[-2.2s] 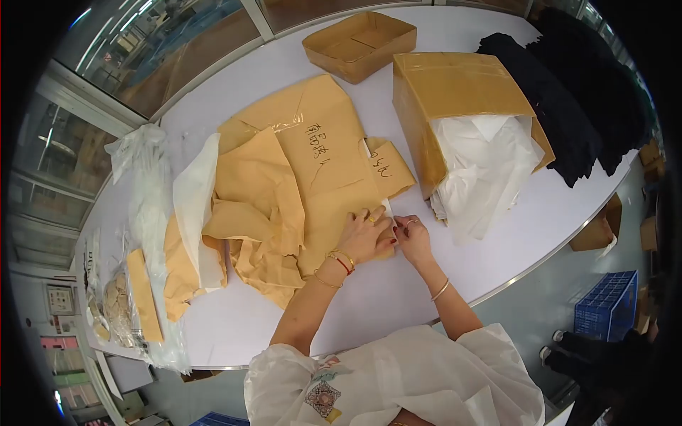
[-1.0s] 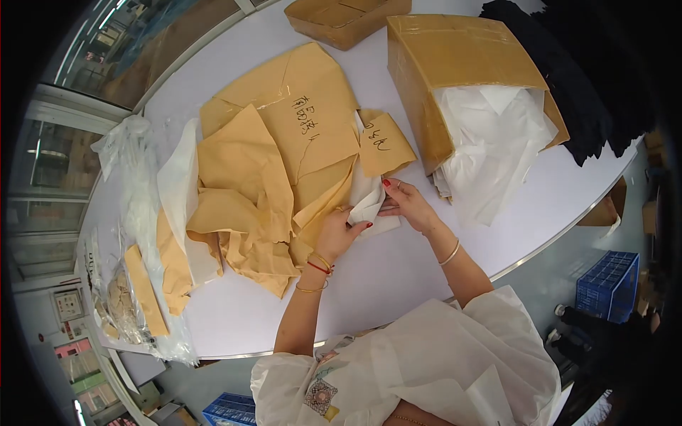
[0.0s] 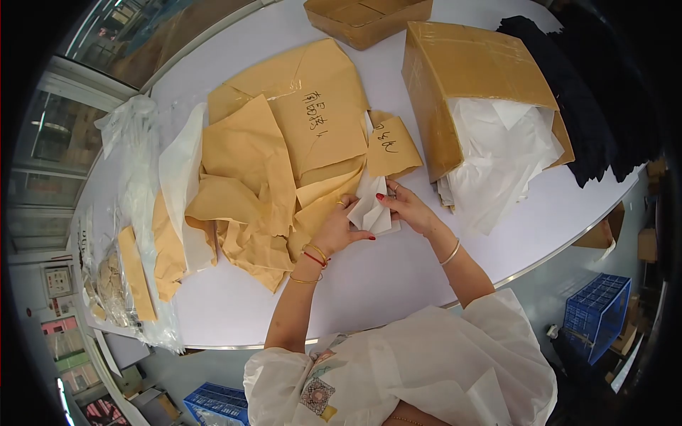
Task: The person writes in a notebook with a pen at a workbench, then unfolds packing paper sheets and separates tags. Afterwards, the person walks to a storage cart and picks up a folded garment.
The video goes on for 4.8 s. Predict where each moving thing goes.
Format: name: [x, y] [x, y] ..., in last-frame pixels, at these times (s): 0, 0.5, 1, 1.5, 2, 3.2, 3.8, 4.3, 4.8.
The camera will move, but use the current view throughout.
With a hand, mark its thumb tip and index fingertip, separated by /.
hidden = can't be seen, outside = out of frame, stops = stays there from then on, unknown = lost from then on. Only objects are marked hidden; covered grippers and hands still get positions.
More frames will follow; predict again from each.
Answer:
white packing paper sheets: [371, 206] [340, 194] [378, 204] [377, 202] [379, 198] [378, 242] outside outside outside
kraft paper wrapper with handwriting: [311, 133] [311, 119] [323, 133] [323, 130] [321, 129] [261, 194] [261, 194] hidden hidden
left hand: [369, 231]/[364, 203] [308, 187]/[315, 189] [376, 225]/[378, 208] [372, 231]/[374, 214] [376, 223]/[375, 196] [298, 278]/[287, 259] outside/[312, 413] outside outside
right hand: [380, 198]/[375, 187] [386, 196]/[392, 177] [394, 208]/[390, 187] [398, 209]/[392, 186] [397, 213]/[392, 186] [530, 148]/[524, 147] unknown

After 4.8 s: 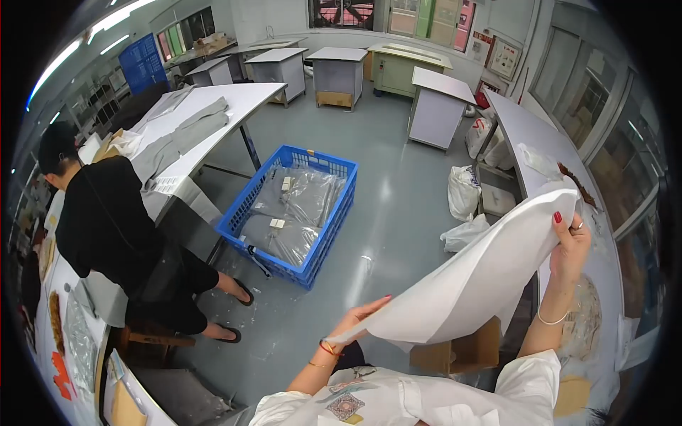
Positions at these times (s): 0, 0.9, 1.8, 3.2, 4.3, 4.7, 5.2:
white packing paper sheets: [480, 277] [389, 47] [295, 35] [184, 56] [128, 87] [109, 106] [86, 125]
left hand: [382, 321]/[385, 300] [364, 56]/[365, 53] [282, 38]/[281, 35] [175, 59]/[174, 57] [126, 90]/[124, 88] [109, 108]/[107, 106] [88, 127]/[86, 126]
right hand: [557, 214]/[557, 204] [421, 51]/[421, 50] [313, 28]/[312, 28] [196, 47]/[196, 48] [130, 84]/[129, 86] [108, 107]/[108, 109] [81, 131]/[80, 132]

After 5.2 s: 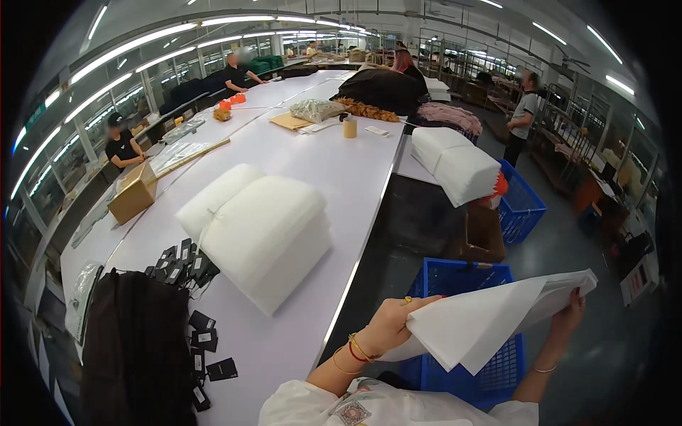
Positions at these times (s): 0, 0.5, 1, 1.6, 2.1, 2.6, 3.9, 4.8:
white packing paper sheets: [496, 314] [417, 184] [340, 141] [322, 121] [322, 126] [325, 147] [332, 136] [332, 136]
roll of tan tape: [350, 128] [350, 128] [350, 128] [350, 128] [360, 107] [364, 108] stops
stack of white barcode tags with handwriting: [376, 130] [376, 130] [376, 130] [376, 130] [376, 130] [376, 130] [369, 142] [370, 156]
left hand: [427, 319]/[443, 298] [379, 165]/[376, 151] [303, 150]/[299, 148] [294, 114]/[292, 118] [300, 110]/[298, 114] [297, 127]/[297, 133] [362, 121]/[367, 125] [367, 134]/[365, 137]
right hand: [577, 289]/[575, 283] [462, 127]/[460, 124] [361, 92]/[359, 94] [330, 94]/[329, 95] [361, 104]/[361, 103] [365, 110]/[362, 105] [366, 121]/[366, 120] [369, 135]/[367, 137]

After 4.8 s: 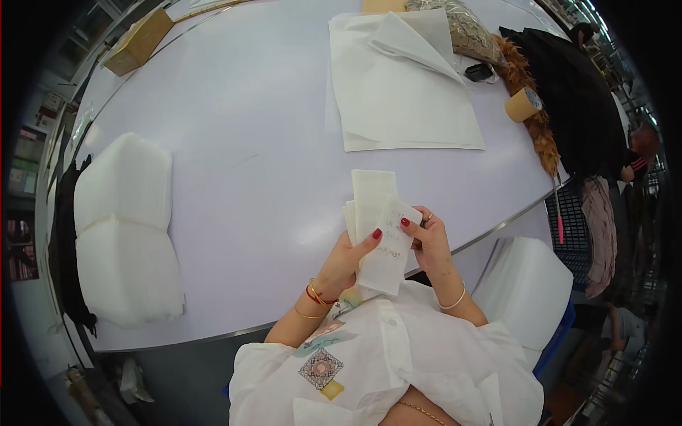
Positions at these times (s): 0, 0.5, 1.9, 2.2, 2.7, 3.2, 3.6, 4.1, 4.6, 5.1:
stack of white barcode tags with handwriting: [382, 234] [389, 230] [411, 231] [386, 234] [408, 235] [433, 235] [402, 237] [397, 229] [395, 244] [380, 250]
left hand: [375, 236]/[381, 223] [378, 224]/[385, 216] [402, 212]/[414, 211] [359, 188]/[375, 190] [372, 204]/[387, 203] [396, 210]/[401, 200] [390, 221]/[395, 209] [386, 242]/[386, 216] [375, 251]/[381, 242] [389, 255]/[402, 244]
right hand: [402, 224]/[403, 214] [418, 209]/[417, 202] [420, 223]/[415, 207] [406, 222]/[400, 211] [410, 215]/[402, 210] [420, 215]/[402, 207] [416, 207]/[402, 199] [411, 213]/[409, 204] [442, 236]/[422, 209] [412, 249]/[397, 211]

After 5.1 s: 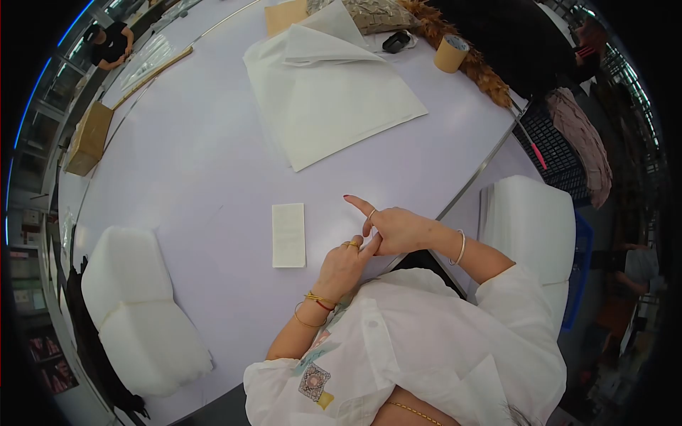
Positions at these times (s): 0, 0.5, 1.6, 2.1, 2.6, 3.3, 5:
stack of white barcode tags with handwriting: [368, 247] [364, 232] [374, 185] hidden hidden hidden hidden
left hand: [364, 251]/[371, 237] [354, 229]/[354, 218] [317, 290]/[283, 274] outside outside outside unknown
right hand: [379, 238]/[352, 209] [401, 230]/[396, 193] [391, 198]/[374, 181] [219, 413]/[209, 413] outside outside [593, 389]/[593, 388]

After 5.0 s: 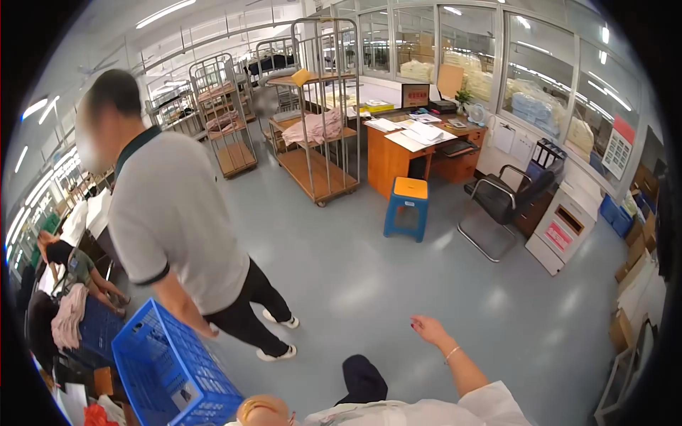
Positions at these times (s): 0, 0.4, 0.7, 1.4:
left hand: [319, 415]/[322, 413] [329, 160]/[329, 152] [288, 133]/[288, 126] [263, 123]/[264, 121]
right hand: [413, 317]/[413, 313] [406, 258]/[407, 258] [352, 177]/[354, 178] [285, 132]/[285, 131]

